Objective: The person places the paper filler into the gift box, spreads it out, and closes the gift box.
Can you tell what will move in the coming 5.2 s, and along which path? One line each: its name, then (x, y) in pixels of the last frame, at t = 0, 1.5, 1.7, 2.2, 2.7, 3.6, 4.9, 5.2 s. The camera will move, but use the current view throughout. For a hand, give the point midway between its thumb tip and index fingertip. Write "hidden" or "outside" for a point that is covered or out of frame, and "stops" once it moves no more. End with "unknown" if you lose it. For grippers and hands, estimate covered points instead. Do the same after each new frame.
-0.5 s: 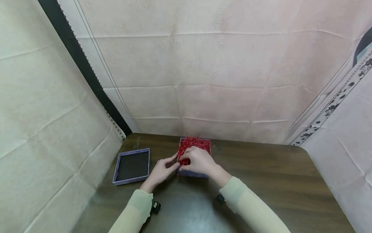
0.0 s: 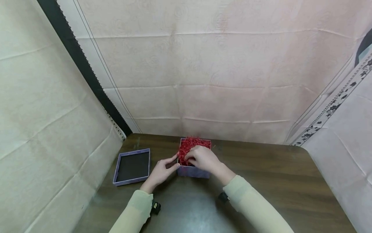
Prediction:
right hand: (185, 161) (182, 164) (179, 165) (186, 158) (198, 159) (211, 150) (203, 156) (210, 155)

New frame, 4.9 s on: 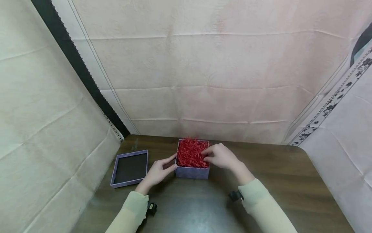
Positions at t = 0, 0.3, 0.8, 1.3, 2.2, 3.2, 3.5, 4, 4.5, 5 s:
purple gift box lid with bow: (130, 168) (130, 168) (130, 168) (130, 168) (130, 168) (128, 167) (132, 163) (152, 149) (187, 144) (196, 139)
left hand: (176, 160) (176, 160) (176, 159) (177, 159) (166, 160) (135, 182) (135, 176) (145, 167) (174, 168) (186, 163)
right hand: (201, 157) (208, 155) (206, 158) (203, 159) (206, 162) (210, 159) (211, 159) (205, 157) (196, 147) (199, 147)

